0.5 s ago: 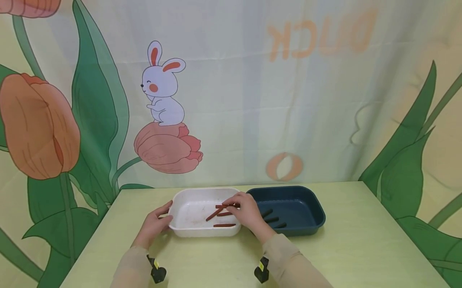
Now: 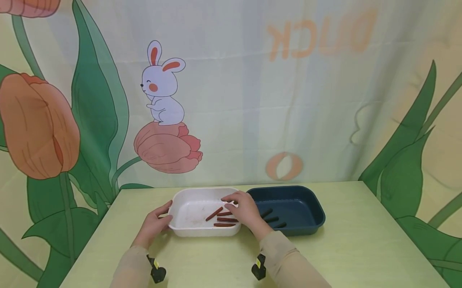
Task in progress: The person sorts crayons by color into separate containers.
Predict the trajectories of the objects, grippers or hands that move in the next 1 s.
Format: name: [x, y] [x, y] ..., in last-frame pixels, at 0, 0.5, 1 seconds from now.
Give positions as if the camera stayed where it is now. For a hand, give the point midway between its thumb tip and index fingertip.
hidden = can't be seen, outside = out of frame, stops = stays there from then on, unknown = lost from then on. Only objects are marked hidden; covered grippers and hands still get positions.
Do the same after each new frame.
right hand: [225, 198] [229, 203] [240, 215]

